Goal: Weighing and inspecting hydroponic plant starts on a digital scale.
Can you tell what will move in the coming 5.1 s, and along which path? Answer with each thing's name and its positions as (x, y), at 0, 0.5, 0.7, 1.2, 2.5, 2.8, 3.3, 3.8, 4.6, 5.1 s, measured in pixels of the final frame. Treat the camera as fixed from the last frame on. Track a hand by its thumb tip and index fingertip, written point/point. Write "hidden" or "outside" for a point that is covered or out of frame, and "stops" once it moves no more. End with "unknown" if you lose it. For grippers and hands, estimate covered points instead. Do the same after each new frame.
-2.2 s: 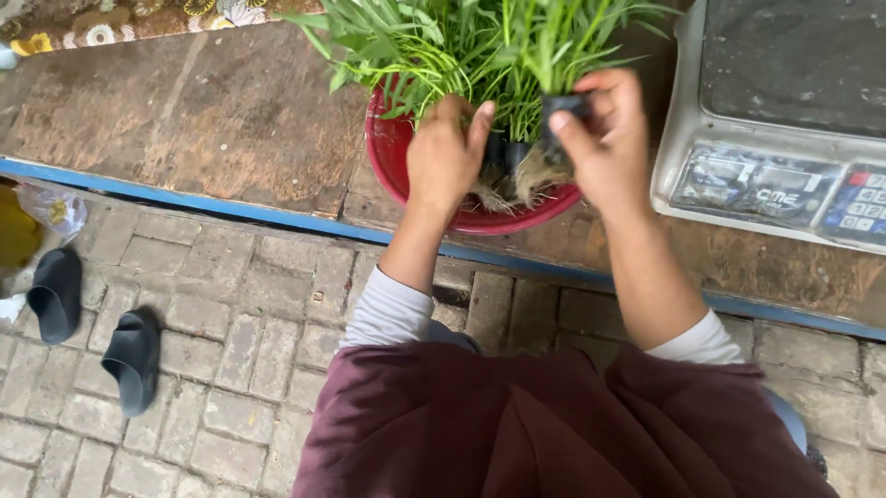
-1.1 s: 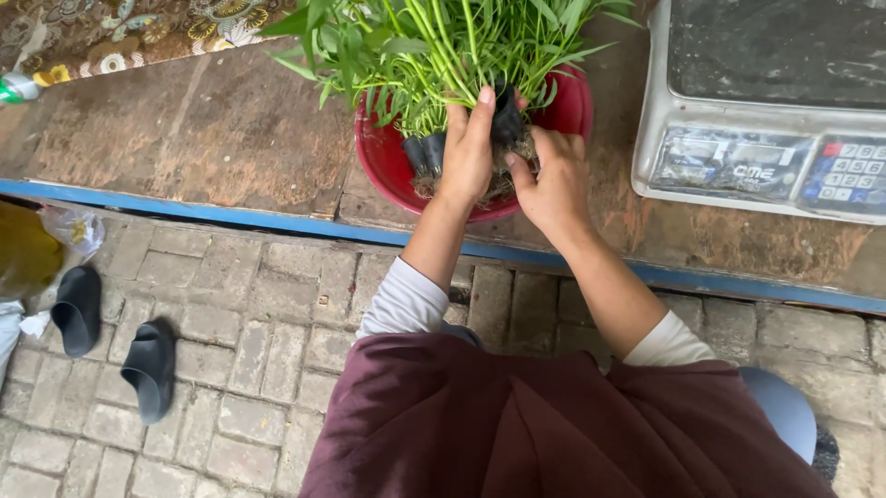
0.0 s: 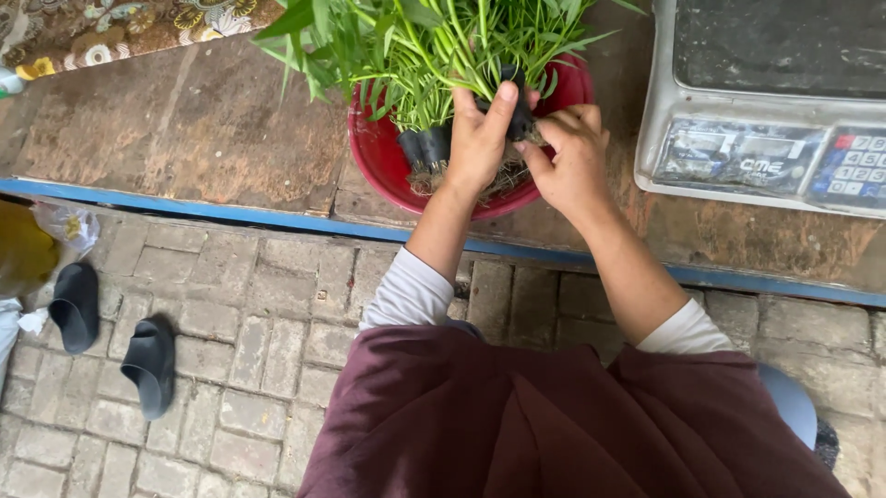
leafy green plant bunch: (457, 44) (459, 35) (474, 34) (459, 43) (473, 44) (469, 50) (503, 61) (520, 74) (451, 60) (500, 75)
black plastic net pot: (514, 111) (510, 115) (501, 110) (515, 121) (491, 119) (497, 125) (508, 131) (518, 147) (459, 121) (503, 150)
clump of tangled roots: (534, 137) (523, 152) (514, 154) hidden (528, 167) (522, 165) (524, 184) (538, 201) (585, 138) (559, 205)
left hand: (506, 85)/(474, 43) (484, 73)/(480, 55) (465, 69)/(487, 81) (496, 87)/(485, 63) (442, 79)/(492, 43) (439, 101)/(504, 89) (465, 81)/(503, 51) (485, 91)/(543, 73) (416, 72)/(467, 39) (460, 100)/(501, 68)
right hand: (518, 148)/(530, 133) (510, 162)/(522, 148) (511, 163)/(521, 151) (523, 162)/(530, 152) (515, 180)/(524, 152) (527, 174)/(531, 158) (542, 191)/(538, 184) (541, 216)/(526, 193) (583, 125)/(578, 122) (561, 214)/(576, 183)

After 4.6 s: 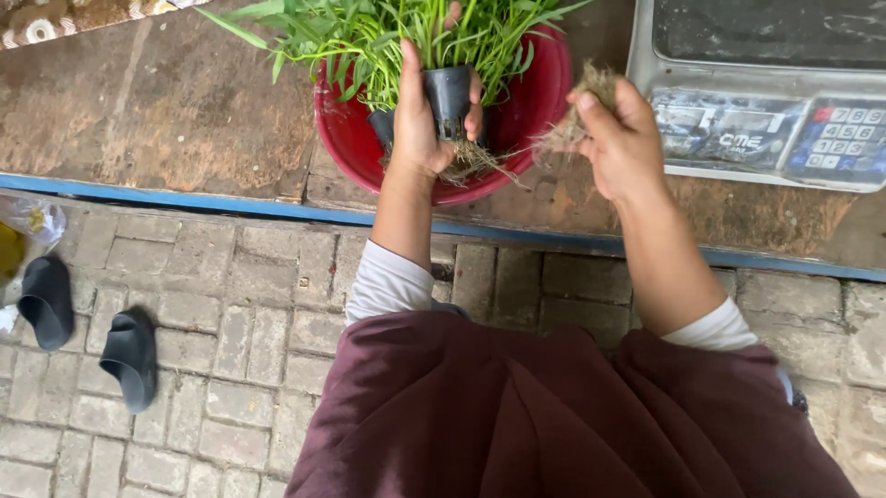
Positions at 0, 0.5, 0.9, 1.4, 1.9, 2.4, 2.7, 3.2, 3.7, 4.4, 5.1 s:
leafy green plant bunch: (436, 28) (490, 44) (509, 56) (525, 59) (528, 62) (537, 67) (540, 67) (548, 68) (505, 30) outside outside
black plastic net pot: (447, 97) (495, 128) (535, 137) (544, 149) (548, 156) (550, 165) (553, 171) (558, 182) (556, 166) (518, 183) (518, 183)
clump of tangled roots: (581, 113) (553, 184) hidden hidden hidden hidden hidden hidden hidden (579, 171) (579, 171)
left hand: (398, 42)/(453, 4) (447, 73)/(491, 36) (531, 104)/(536, 59) (529, 97)/(541, 80) (542, 109)/(554, 96) (537, 93)/(555, 113) (545, 100)/(552, 117) (549, 107)/(553, 126) (502, 53)/(509, 54) (550, 99)/(540, 50) (508, 75)/(471, 43)
right hand: (579, 99)/(574, 96) (555, 193)/(571, 161) (533, 156)/(562, 99) (542, 176)/(567, 113) (548, 181)/(566, 121) (550, 189)/(565, 133) (557, 195)/(570, 140) (554, 208)/(580, 151) (540, 184)/(580, 135) (647, 51)/(640, 36) outside

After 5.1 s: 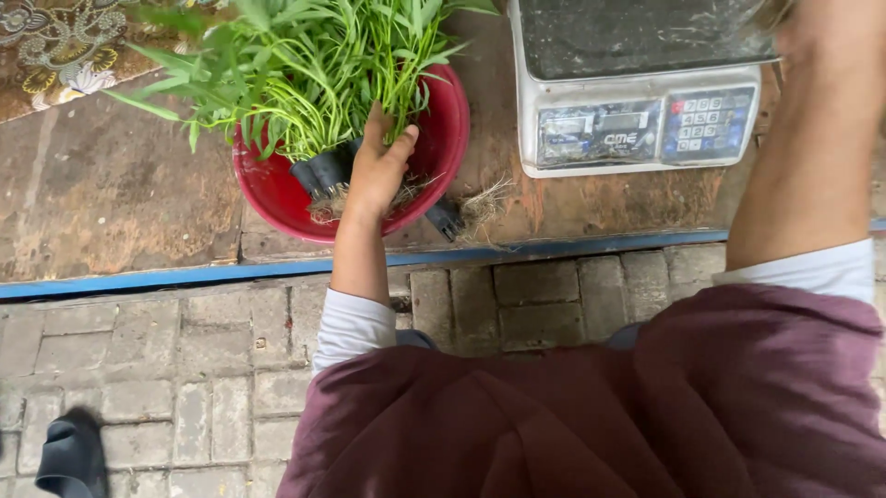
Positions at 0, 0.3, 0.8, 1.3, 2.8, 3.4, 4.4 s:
leafy green plant bunch: (775, 11) (674, 41) (657, 64) (640, 65) stops
clump of tangled roots: (483, 209) (483, 209) (483, 209) (471, 208) hidden (454, 223) hidden
leafy green plant bunch: (399, 76) (399, 76) (399, 76) (399, 76) (347, 115) (336, 115) (275, 128)
black plastic net pot: hidden hidden (383, 165) (383, 165) (369, 174) (368, 159) (353, 144)
clump of tangled roots: hidden hidden (381, 202) (381, 202) (384, 201) (373, 194) (383, 148)
leafy green plant in black net pot: (330, 166) (330, 166) (330, 166) (330, 166) (302, 169) (309, 175) (309, 175)
left hand: (410, 133)/(374, 106) (417, 148)/(386, 113) (476, 215)/(473, 182) (492, 243)/(497, 219) (327, 171)/(267, 142) (385, 149)/(343, 110) (361, 107)/(369, 117)
right hand: (737, 8)/outside (675, 69)/(676, 57) (667, 71)/(689, 62) (625, 218)/(628, 199) (382, 158)/(394, 121) (397, 147)/(407, 100) (401, 160)/(414, 158)

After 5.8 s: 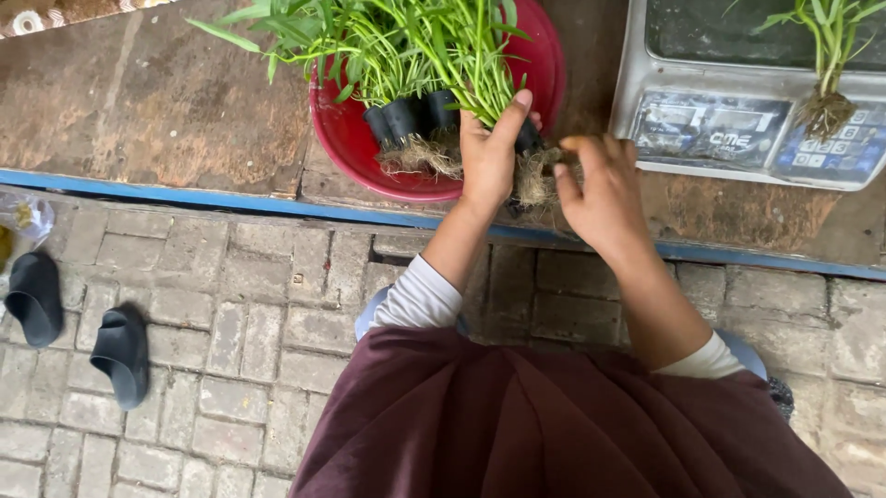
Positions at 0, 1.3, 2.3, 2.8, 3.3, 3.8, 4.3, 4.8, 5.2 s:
leafy green plant bunch: (471, 66) (504, 66) (509, 61) (517, 65) (533, 63) (523, 67) (516, 67) (527, 71) (524, 90)
black plastic net pot: (526, 134) (536, 146) (537, 145) (530, 149) (528, 145) (533, 152) (531, 142) (532, 153) (537, 169)
clump of tangled roots: (533, 177) (535, 183) (544, 174) (552, 184) (553, 192) (552, 195) (555, 181) (556, 197) (554, 201)
left hand: (525, 97)/(505, 87) (541, 106)/(525, 91) (540, 95)/(512, 77) (527, 107)/(514, 80) (523, 104)/(531, 92) (535, 102)/(525, 92) (530, 96)/(529, 85) (527, 112)/(545, 123) (538, 135)/(546, 115)
right hand: (554, 171)/(568, 155) (541, 181)/(561, 186) (542, 178)/(552, 167) (536, 184)/(543, 176) (539, 201)/(540, 187) (538, 192)/(551, 179) (538, 191)/(544, 166) (540, 198)/(535, 187) (539, 196)/(545, 175)

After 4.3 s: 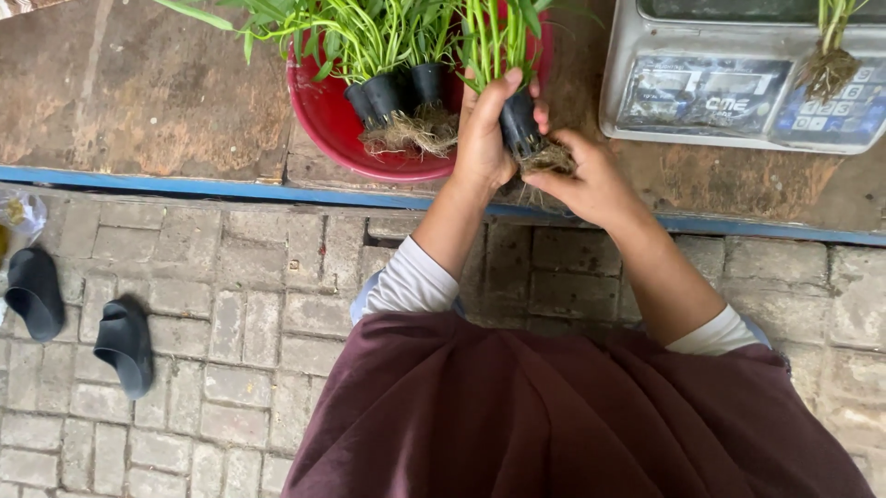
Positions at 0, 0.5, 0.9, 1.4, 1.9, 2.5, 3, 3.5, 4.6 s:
leafy green plant bunch: (498, 41) (511, 45) (509, 65) (494, 52) (495, 50) (528, 43) (418, 20) (404, 19) (423, 13)
black plastic net pot: (519, 122) (521, 133) (528, 150) (523, 134) (532, 125) (559, 123) (460, 74) (447, 80) (463, 83)
clump of tangled roots: (547, 162) (550, 178) (548, 182) (550, 209) (553, 185) (563, 191) (525, 178) (509, 168) hidden
left hand: (514, 73)/(514, 60) (513, 90)/(533, 100) (527, 113)/(534, 91) (514, 95)/(527, 79) (523, 85)/(521, 80) (549, 79)/(551, 79) (439, 31)/(450, 34) (425, 37)/(436, 40) (444, 42)/(454, 33)
right hand: (530, 173)/(536, 146) (533, 180)/(528, 168) (533, 178)/(538, 155) (550, 166)/(538, 163) (546, 167)/(550, 181) (570, 176)/(568, 178) (511, 208)/(532, 141) (492, 199)/(506, 144) (460, 103)/(472, 77)

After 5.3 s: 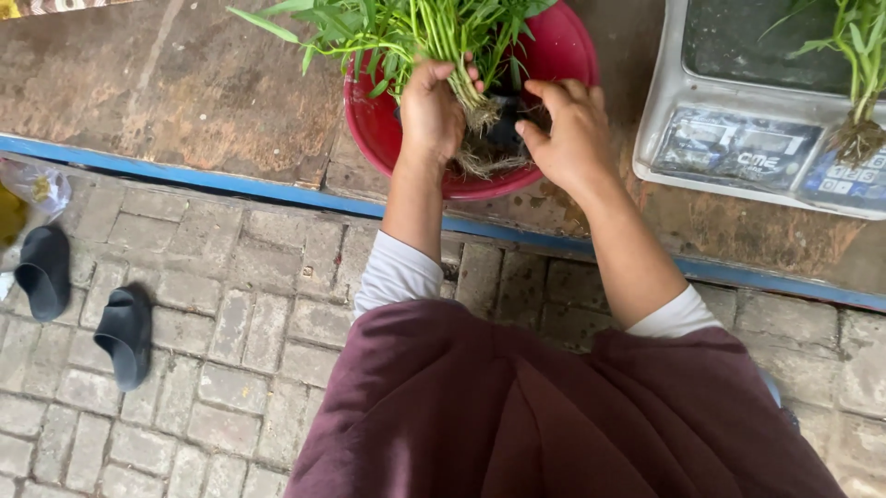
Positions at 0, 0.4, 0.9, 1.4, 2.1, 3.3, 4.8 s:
leafy green plant bunch: (446, 39) (501, 50) (532, 41) (841, 17) outside stops
leafy green plant in black net pot: (425, 117) (425, 117) (425, 117) (425, 117) (425, 117) (473, 105) (455, 97)
left hand: (449, 58)/(452, 46) (503, 98)/(488, 49) (519, 107)/(508, 43) (504, 104)/(507, 65) (447, 76)/(447, 56) (460, 85)/(464, 67) (428, 59)/(433, 55)
right hand: (515, 128)/(531, 89) (523, 115)/(525, 101) (539, 113)/(535, 91) (836, 50)/(853, 21) (735, 60)/(771, 32) (468, 129)/(472, 67) (477, 119)/(489, 128)

